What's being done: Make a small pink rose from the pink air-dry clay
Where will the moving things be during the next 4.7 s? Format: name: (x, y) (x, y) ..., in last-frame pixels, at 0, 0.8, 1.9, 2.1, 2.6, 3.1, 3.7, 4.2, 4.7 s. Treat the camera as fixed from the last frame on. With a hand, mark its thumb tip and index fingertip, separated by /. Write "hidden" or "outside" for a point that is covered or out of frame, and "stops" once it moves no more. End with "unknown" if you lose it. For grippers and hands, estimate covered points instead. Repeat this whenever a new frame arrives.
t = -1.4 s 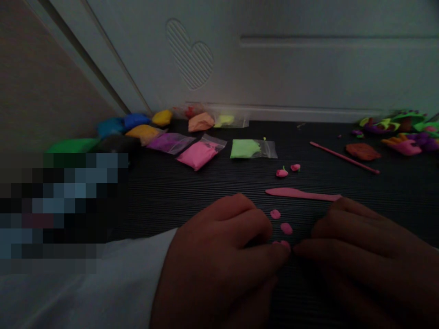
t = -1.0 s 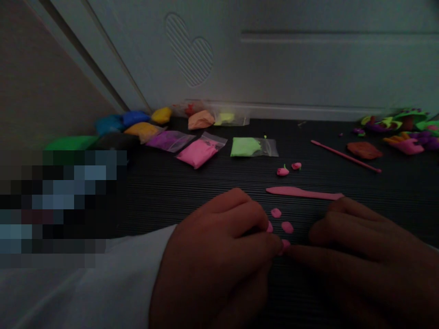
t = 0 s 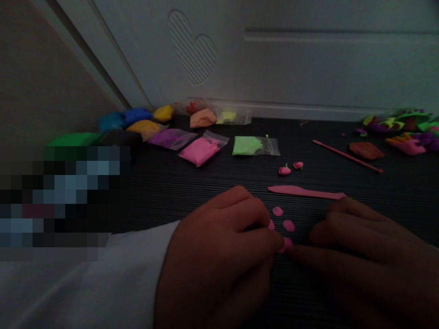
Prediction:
left hand: (267, 250)/(282, 255) (268, 253)/(270, 266) (266, 229)/(275, 228) (269, 228)/(272, 228) (272, 231)/(275, 230) (274, 235)/(272, 232) (275, 233)/(271, 231) (272, 231)/(271, 229) (273, 226)/(276, 225)
right hand: (318, 257)/(288, 257) (325, 254)/(301, 262) (313, 215)/(295, 207) (315, 215)/(298, 208) (321, 220)/(298, 209) (322, 223)/(299, 203) (322, 220)/(298, 206) (321, 217)/(297, 208) (319, 220)/(299, 213)

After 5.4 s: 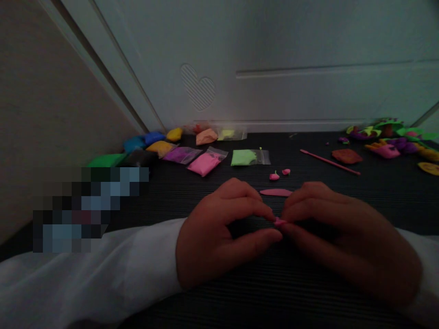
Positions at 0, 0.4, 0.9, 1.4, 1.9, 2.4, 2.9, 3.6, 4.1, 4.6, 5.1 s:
flat pink clay petal: (279, 222) (279, 225) (280, 225) (279, 225) (278, 225) (279, 230) (280, 250) (281, 238) (283, 239) (282, 237) (285, 239)
left hand: (275, 235)/(280, 224) (273, 231)/(278, 227) (274, 239)/(281, 231) (273, 231)/(280, 232) (270, 234)/(275, 230) (261, 229)/(276, 222) (275, 253)/(279, 256) (275, 245)/(281, 245) (263, 228)/(272, 234) stops
right hand: (288, 230)/(282, 230) (289, 233)/(283, 237) (289, 236)/(286, 235) (291, 233)/(286, 235) (290, 231)/(284, 231) (295, 235)/(285, 236) (296, 256)/(290, 263) (294, 248)/(286, 245) (294, 238)/(288, 239) (293, 236)/(287, 233) (296, 234)/(287, 237)

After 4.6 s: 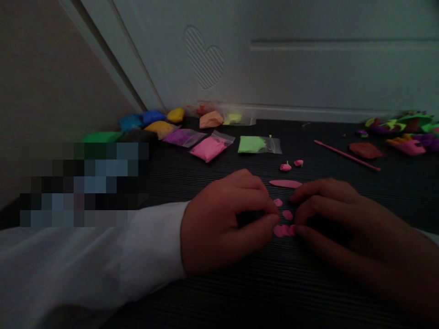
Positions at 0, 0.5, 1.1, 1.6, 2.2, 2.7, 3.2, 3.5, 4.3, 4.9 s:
flat pink clay petal: (292, 230) (296, 232) (295, 230) (296, 231) (303, 233) (295, 231) (293, 230) stops
left hand: (277, 220)/(282, 225) (276, 220)/(280, 224) (277, 223)/(280, 229) (279, 223)/(281, 229) (279, 223)/(283, 231) (278, 223)/(282, 229) (279, 228)/(285, 231) (279, 233)/(293, 236) (276, 239)/(288, 237) (276, 237)/(287, 235)
right hand: (305, 230)/(297, 227) (308, 228)/(298, 231) (308, 229)/(292, 226) (307, 225)/(296, 230) (312, 231)/(306, 235) (308, 226)/(294, 228) (306, 224)/(291, 224) (303, 223)/(290, 226) (308, 224)/(291, 219) (317, 227)/(296, 230)

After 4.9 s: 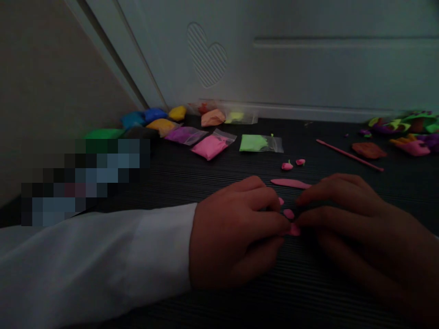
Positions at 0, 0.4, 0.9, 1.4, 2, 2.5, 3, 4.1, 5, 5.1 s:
left hand: (280, 239)/(291, 237) (279, 238)/(294, 236) (278, 230)/(286, 231) (275, 236)/(279, 238) (280, 247)/(292, 237) (280, 247)/(293, 236) (279, 249)/(290, 239) (276, 233)/(285, 227) (278, 240)/(282, 236) (278, 240)/(287, 236)

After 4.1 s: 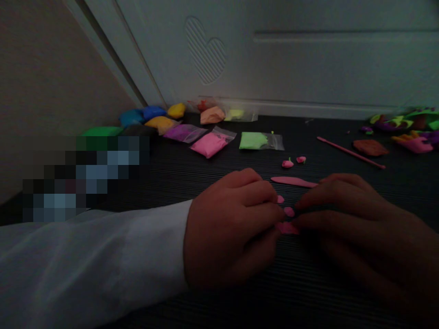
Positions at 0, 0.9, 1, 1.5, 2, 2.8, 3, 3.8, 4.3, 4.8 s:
left hand: (276, 232)/(285, 226) (278, 239)/(282, 235) (278, 239)/(287, 234) (277, 242)/(285, 237) (277, 244)/(296, 235) (276, 243)/(287, 236) (277, 234)/(290, 226) (274, 226)/(287, 208) stops
right hand: (322, 233)/(293, 229) (322, 234)/(294, 230) (322, 232)/(293, 231) (327, 236)/(294, 234) (328, 237)/(302, 243) (323, 230)/(297, 230) (319, 225)/(293, 212) (315, 220)/(289, 201) (316, 225)/(289, 208) (315, 226)/(288, 208)

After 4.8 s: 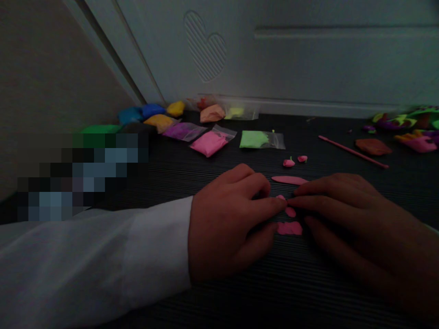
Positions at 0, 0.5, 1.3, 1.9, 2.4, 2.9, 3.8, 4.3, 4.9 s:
left hand: (274, 225)/(288, 207) (276, 223)/(288, 209) (276, 222)/(284, 213) (275, 224)/(284, 212) (275, 224)/(284, 212) (275, 225)/(284, 213) (274, 223)/(283, 211) (274, 221)/(287, 206) (277, 237)/(289, 235)
right hand: (315, 223)/(289, 206) (316, 220)/(289, 206) (313, 221)/(288, 205) (313, 221)/(288, 207) (314, 223)/(289, 207) (311, 222)/(287, 205) (312, 220)/(289, 205) (315, 221)/(293, 209) (322, 222)/(297, 217)

